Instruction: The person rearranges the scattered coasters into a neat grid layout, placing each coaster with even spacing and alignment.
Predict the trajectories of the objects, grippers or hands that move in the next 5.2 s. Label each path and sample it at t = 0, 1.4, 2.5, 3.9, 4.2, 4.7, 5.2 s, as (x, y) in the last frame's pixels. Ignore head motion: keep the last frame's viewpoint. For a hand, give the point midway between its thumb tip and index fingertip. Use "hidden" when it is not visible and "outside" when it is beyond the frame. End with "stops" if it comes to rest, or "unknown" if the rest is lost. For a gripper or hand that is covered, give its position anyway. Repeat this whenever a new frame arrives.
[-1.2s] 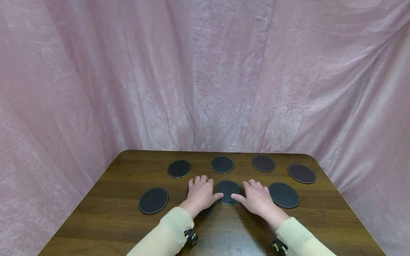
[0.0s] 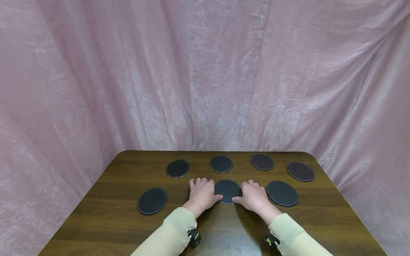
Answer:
left hand: (216, 192) (220, 197) (195, 191) (188, 203) (187, 205) (187, 202) (186, 197)
right hand: (235, 195) (238, 201) (220, 198) (206, 208) (206, 207) (206, 207) (205, 195)

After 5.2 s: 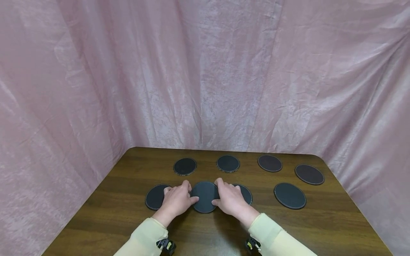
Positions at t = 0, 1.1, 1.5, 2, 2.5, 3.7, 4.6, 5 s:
left hand: (193, 195) (196, 193) (198, 194) (198, 194) (194, 189) (166, 182) (154, 186) (150, 188)
right hand: (212, 193) (215, 188) (216, 190) (216, 190) (214, 182) (193, 184) (181, 190) (177, 194)

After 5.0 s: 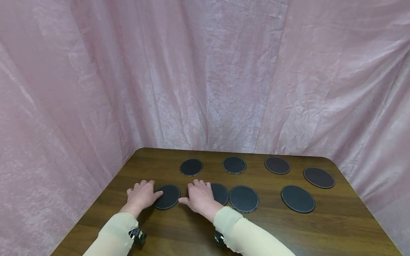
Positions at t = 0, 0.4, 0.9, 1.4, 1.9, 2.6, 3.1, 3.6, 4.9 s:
black round coaster: (167, 197) (167, 197) (166, 197) (166, 197) (167, 196) (170, 192) (183, 187) (186, 187) (189, 190)
left hand: (157, 188) (155, 190) (156, 194) (157, 197) (158, 197) (161, 190) (172, 186) (175, 188) (178, 190)
right hand: (183, 194) (179, 195) (177, 197) (175, 200) (175, 199) (179, 191) (190, 187) (193, 188) (196, 187)

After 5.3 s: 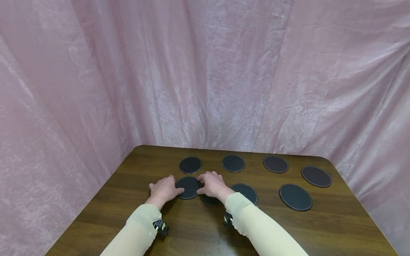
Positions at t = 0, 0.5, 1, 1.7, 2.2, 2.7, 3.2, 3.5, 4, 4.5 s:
left hand: (177, 187) (176, 174) (176, 164) (176, 163) (178, 165) (181, 166) (183, 168) stops
right hand: (195, 185) (199, 175) (200, 165) (199, 164) (199, 166) (199, 166) (197, 169) (198, 167) (202, 162) (201, 165)

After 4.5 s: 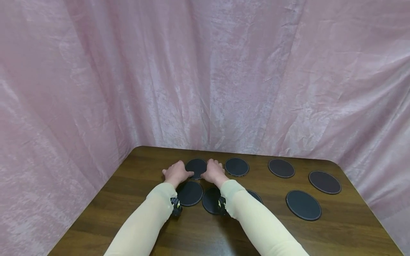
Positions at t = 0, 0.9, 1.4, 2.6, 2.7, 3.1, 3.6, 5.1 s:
left hand: (187, 172) (186, 174) (186, 175) (201, 161) (204, 161) (212, 163) (219, 164) (226, 173)
right hand: (203, 168) (202, 172) (201, 172) (218, 163) (221, 162) (233, 162) (240, 164) (243, 172)

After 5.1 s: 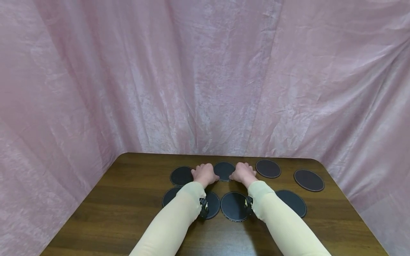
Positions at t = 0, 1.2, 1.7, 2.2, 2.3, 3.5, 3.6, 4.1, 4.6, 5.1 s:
black round coaster: (224, 171) (211, 172) (209, 175) (208, 176) (208, 176) (206, 180) (206, 180) (206, 180) (206, 180) hidden
left hand: (214, 176) (200, 173) (197, 176) (196, 176) (195, 176) (194, 178) (194, 178) (197, 173) (208, 171) (219, 174)
right hand: (230, 175) (219, 171) (216, 174) (214, 175) (214, 175) (212, 179) (212, 179) (218, 178) (231, 178) (246, 181)

